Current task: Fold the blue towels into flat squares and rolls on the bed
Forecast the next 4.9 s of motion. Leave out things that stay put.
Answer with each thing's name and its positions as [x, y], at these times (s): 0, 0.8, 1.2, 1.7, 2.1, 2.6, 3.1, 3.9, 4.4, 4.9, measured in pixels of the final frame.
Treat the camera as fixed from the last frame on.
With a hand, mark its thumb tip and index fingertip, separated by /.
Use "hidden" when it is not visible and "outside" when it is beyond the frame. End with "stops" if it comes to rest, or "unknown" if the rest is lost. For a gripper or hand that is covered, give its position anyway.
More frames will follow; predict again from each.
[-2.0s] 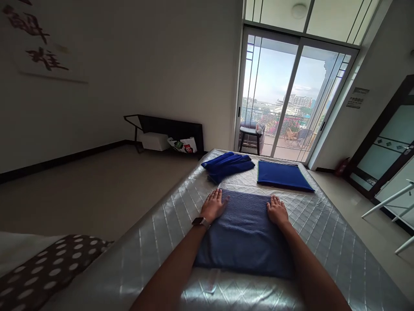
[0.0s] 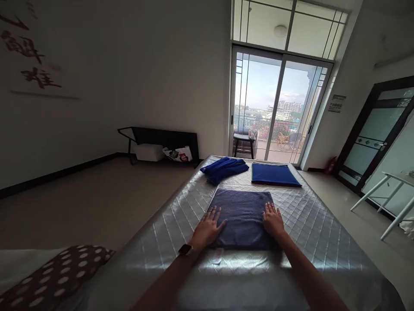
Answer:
left hand: [225, 220]/[220, 208] [260, 224]/[260, 214] [238, 234]/[237, 221] [216, 238]/[211, 224] [211, 253]/[208, 242] [259, 234]/[258, 222] [208, 244]/[210, 231] [204, 246]/[206, 247] [204, 246]/[206, 247] [205, 245]/[206, 243]
right hand: [264, 212]/[265, 203] [263, 228]/[265, 216] [262, 227]/[266, 216] [263, 227]/[266, 216] [266, 239]/[266, 225] [263, 239]/[265, 225] [264, 239]/[264, 225] [276, 248]/[271, 247] [275, 244]/[271, 248] [276, 232]/[270, 233]

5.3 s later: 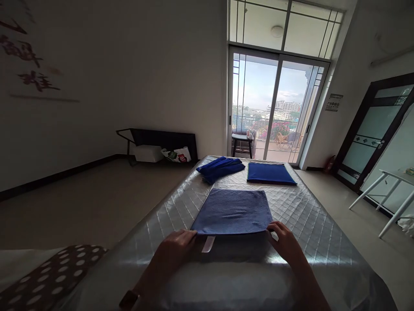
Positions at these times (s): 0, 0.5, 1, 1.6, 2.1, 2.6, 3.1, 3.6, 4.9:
gray-blue towel with white tag: [235, 211] [234, 212] [233, 227] [232, 257] [233, 261] [234, 264] [242, 185] [240, 209] [240, 211]
left hand: [192, 238]/[197, 236] [178, 234]/[190, 224] [162, 237]/[176, 234] [140, 268]/[156, 251] unknown
right hand: [268, 230]/[264, 229] [279, 225]/[272, 220] [293, 228]/[287, 223] [312, 244]/[308, 239] unknown

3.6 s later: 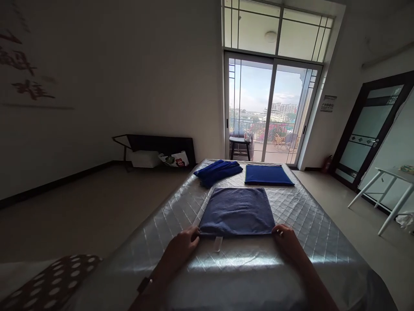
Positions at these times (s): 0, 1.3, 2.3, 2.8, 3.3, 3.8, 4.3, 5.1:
left hand: [197, 235]/[202, 234] [210, 237]/[209, 225] [237, 215]/[231, 206] [219, 217]/[209, 209] [223, 212]/[215, 205] [243, 196]/[239, 192] [222, 194]/[215, 190] [244, 200]/[240, 195]
right hand: [276, 232]/[271, 233] [274, 237]/[271, 238] [259, 219]/[262, 209] [258, 207]/[260, 200] [255, 195]/[258, 190] stops

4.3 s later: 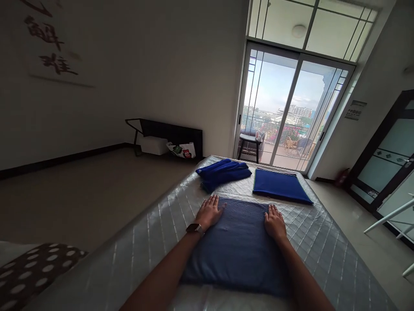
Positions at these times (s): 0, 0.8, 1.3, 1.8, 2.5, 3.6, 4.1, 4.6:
left hand: [225, 203]/[217, 196] [251, 215]/[247, 207] [224, 206]/[215, 199] [224, 206]/[216, 198] [251, 210]/[249, 204] [227, 204]/[221, 196] stops

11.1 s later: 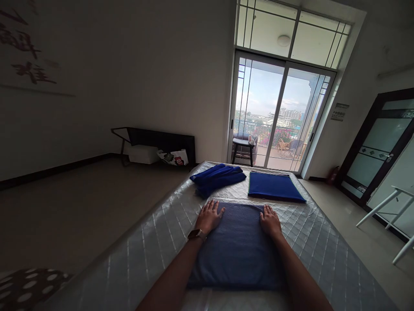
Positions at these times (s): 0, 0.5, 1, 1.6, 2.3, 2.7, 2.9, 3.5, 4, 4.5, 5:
left hand: [223, 207]/[218, 201] [248, 212]/[246, 205] [233, 213]/[229, 206] [220, 212]/[213, 204] [264, 235]/[263, 223] [224, 238]/[223, 224] [213, 243]/[209, 227] [218, 242]/[210, 227] [268, 266]/[269, 248] [194, 285]/[201, 265] [186, 281]/[190, 278]

